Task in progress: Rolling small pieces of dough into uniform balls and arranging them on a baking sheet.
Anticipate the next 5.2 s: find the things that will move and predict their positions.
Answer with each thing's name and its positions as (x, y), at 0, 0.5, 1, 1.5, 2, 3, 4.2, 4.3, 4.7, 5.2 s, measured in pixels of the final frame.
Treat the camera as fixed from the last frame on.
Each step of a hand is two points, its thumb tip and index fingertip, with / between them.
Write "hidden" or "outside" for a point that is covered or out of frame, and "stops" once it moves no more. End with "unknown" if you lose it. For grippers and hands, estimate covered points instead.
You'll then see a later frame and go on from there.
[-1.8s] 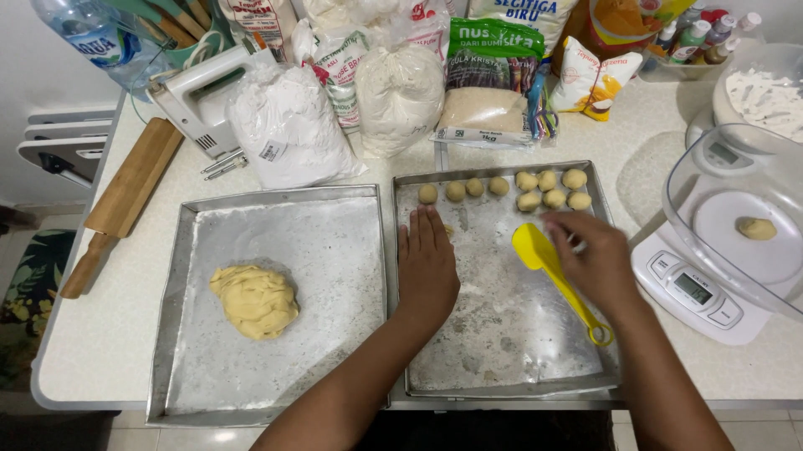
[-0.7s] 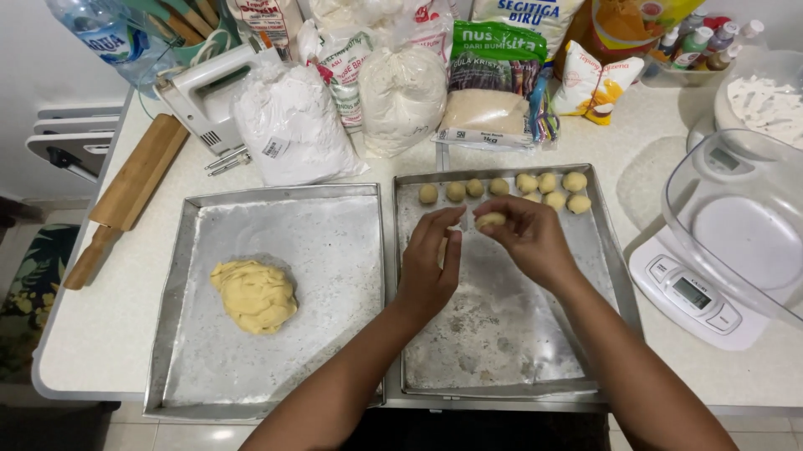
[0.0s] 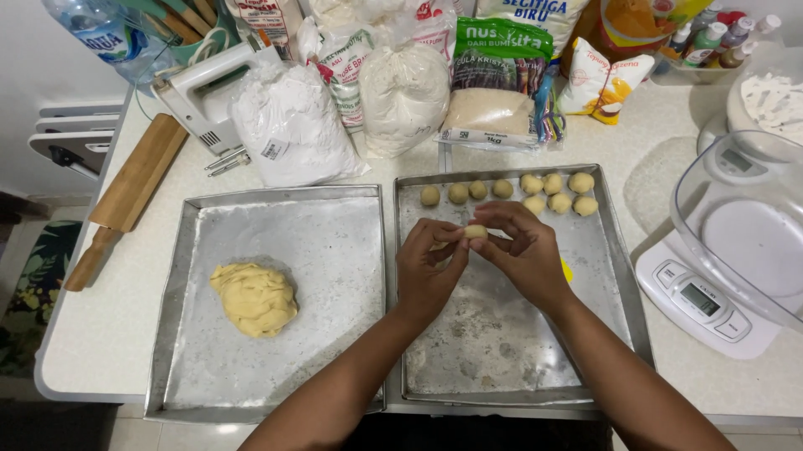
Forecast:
small dough ball: (476, 232) (478, 237) (468, 238) (473, 244) (469, 237) (460, 225) (463, 242) (461, 238) (461, 226) (464, 223)
left hand: (467, 240)/(464, 236) (470, 243)/(471, 228) (463, 243)/(455, 238) (472, 249)/(461, 248) (474, 250)/(468, 259) (459, 233)/(460, 225) (459, 236)/(458, 239) (459, 234)/(457, 237) (461, 231)/(462, 220) (457, 229)/(457, 224)
right hand: (472, 243)/(476, 220) (479, 245)/(488, 229) (464, 260)/(470, 223) (480, 250)/(490, 241) (483, 235)/(482, 233) (474, 247)/(490, 240) (461, 255)/(468, 213) (461, 251)/(466, 220) (464, 243)/(459, 224) (466, 243)/(459, 228)

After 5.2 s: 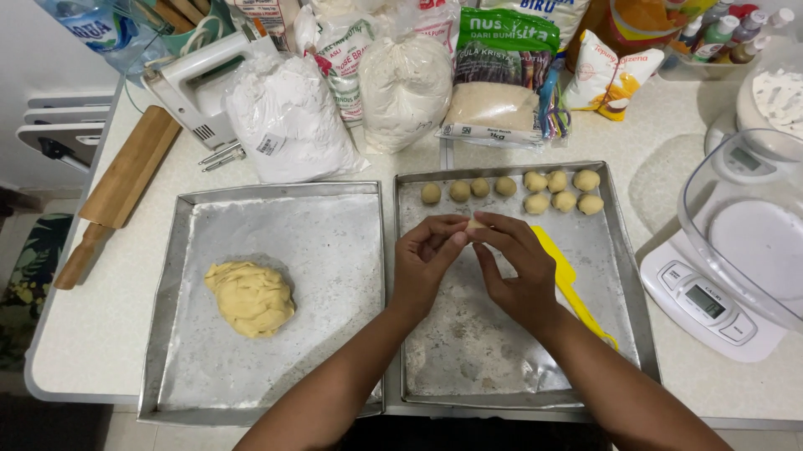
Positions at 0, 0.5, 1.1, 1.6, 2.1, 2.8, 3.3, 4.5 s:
small dough ball: (474, 227) (471, 233) (468, 237) (469, 240) (502, 212) (513, 213) (512, 214) hidden
left hand: (465, 231)/(464, 226) (465, 237)/(463, 234) (466, 237)/(463, 236) (467, 236)/(470, 232) (463, 233)/(472, 222) (427, 231)/(432, 202) (438, 217)/(444, 204) (446, 199)/(453, 188)
right hand: (474, 246)/(468, 231) (469, 248)/(465, 235) (473, 247)/(468, 232) (471, 250)/(467, 236) (500, 223)/(499, 214) (508, 220)/(519, 204) (523, 208)/(515, 196) (486, 199)/(481, 185)

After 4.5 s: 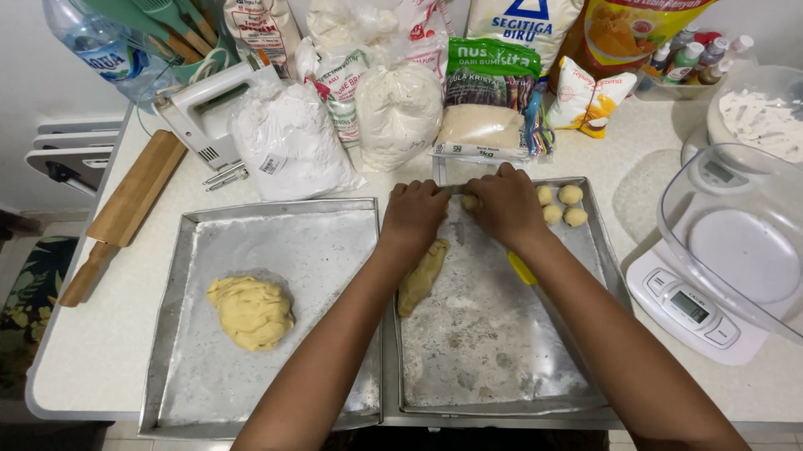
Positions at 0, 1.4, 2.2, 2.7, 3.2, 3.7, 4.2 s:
left hand: (438, 211)/(443, 200) (412, 209)/(418, 204) (438, 214)/(443, 199) (428, 215)/(438, 196) (403, 212)/(417, 202) (408, 208)/(412, 203) (432, 214)/(437, 200)
right hand: (475, 210)/(470, 197) (546, 188)/(543, 179) (514, 200)/(516, 191) (459, 213)/(455, 196) (491, 205)/(491, 190) (504, 194)/(502, 184) (516, 199)/(523, 191)

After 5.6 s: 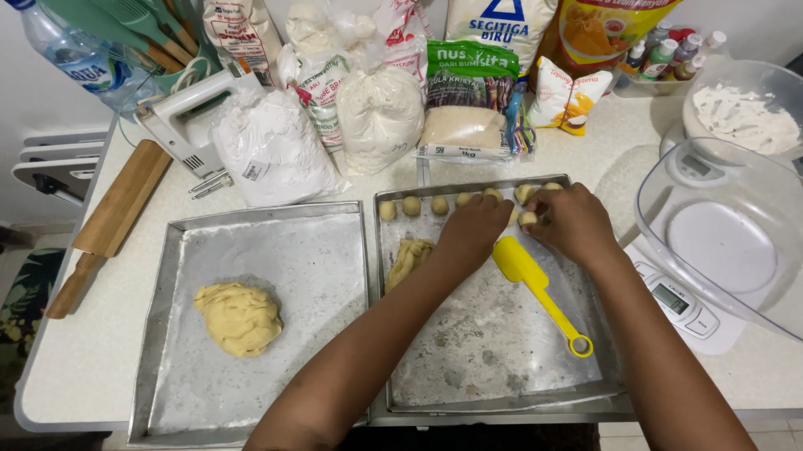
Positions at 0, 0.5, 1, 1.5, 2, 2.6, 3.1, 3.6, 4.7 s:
elongated strip of dough: (405, 264) (405, 264) (405, 264) (405, 264) (405, 264) (415, 260) (411, 264) (420, 262) (426, 265)
small dough ball: (513, 217) (498, 217) (499, 227) stops
left hand: (495, 228)/(502, 217) (477, 225)/(483, 200) (478, 233)/(481, 194) (485, 231)/(494, 214) (419, 231)/(418, 215) (422, 250)/(413, 249) (427, 257)/(430, 241) (444, 271)/(431, 221) (447, 285)/(437, 232)
right hand: (533, 233)/(534, 213) (501, 225)/(503, 209) (503, 232)/(503, 216) (549, 219)/(538, 203) (558, 230)/(557, 210) (498, 269)/(503, 261) (421, 252)/(422, 236) (445, 252)/(436, 251) (434, 249)/(433, 241)

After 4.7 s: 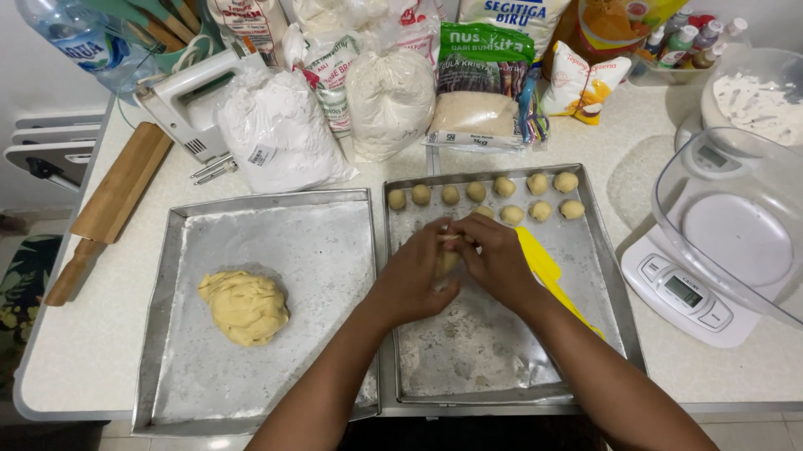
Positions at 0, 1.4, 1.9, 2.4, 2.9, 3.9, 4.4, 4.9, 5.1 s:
elongated strip of dough: (445, 257) (435, 245) (439, 242) (437, 261) (434, 272) (442, 273) (439, 282) (445, 243) (446, 245)
left hand: (460, 276)/(450, 222) (427, 220)/(436, 245) (425, 221)/(435, 236) (442, 222)/(449, 208) (439, 223)/(443, 229) (449, 224)/(450, 223) (440, 217)/(446, 223) (463, 254)/(457, 232) (456, 258)/(454, 237)
right hand: (446, 239)/(444, 231) (447, 234)/(441, 215) (445, 239)/(441, 217) (451, 226)/(445, 213) (447, 236)/(447, 231) (441, 244)/(445, 228) (447, 229)/(451, 221) (458, 235)/(445, 204) (461, 250)/(449, 218)

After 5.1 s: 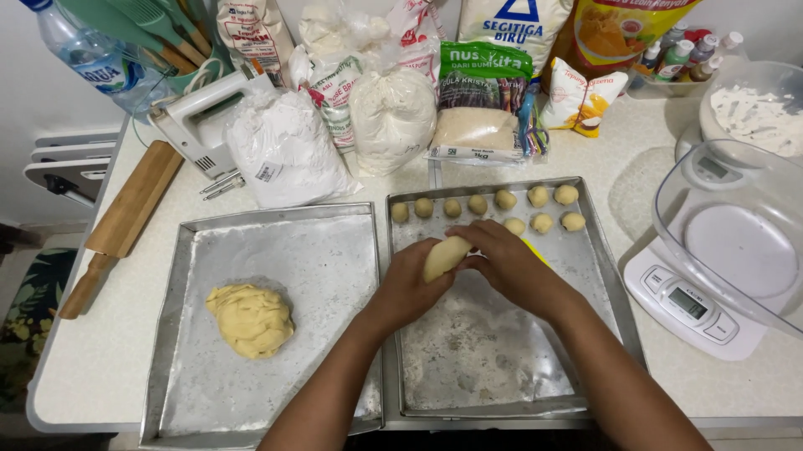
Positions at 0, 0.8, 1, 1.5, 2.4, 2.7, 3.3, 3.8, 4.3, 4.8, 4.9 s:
yellow spatula: (541, 259) (541, 259) (552, 297) (552, 296) (519, 306) (502, 301) (486, 285) (484, 285) (497, 305) (494, 308) (500, 319)
elongated strip of dough: (443, 259) (445, 266) (451, 271) (459, 276) stops
left hand: (455, 271)/(454, 250) (452, 274)/(453, 256) (454, 282)/(462, 263) (474, 284)/(464, 275) (469, 285)/(464, 267) (467, 285)/(462, 271) (464, 284)/(458, 273) (464, 281)/(460, 274) stops
right hand: (460, 263)/(448, 231) (518, 258)/(524, 224) (540, 276)/(552, 256) (536, 282)/(544, 262) (506, 280)/(505, 266) (490, 273)/(492, 266) (472, 258)/(473, 259) (468, 254)/(472, 258) (477, 273)/(479, 282) (478, 269)/(485, 283) (485, 278)/(490, 294)

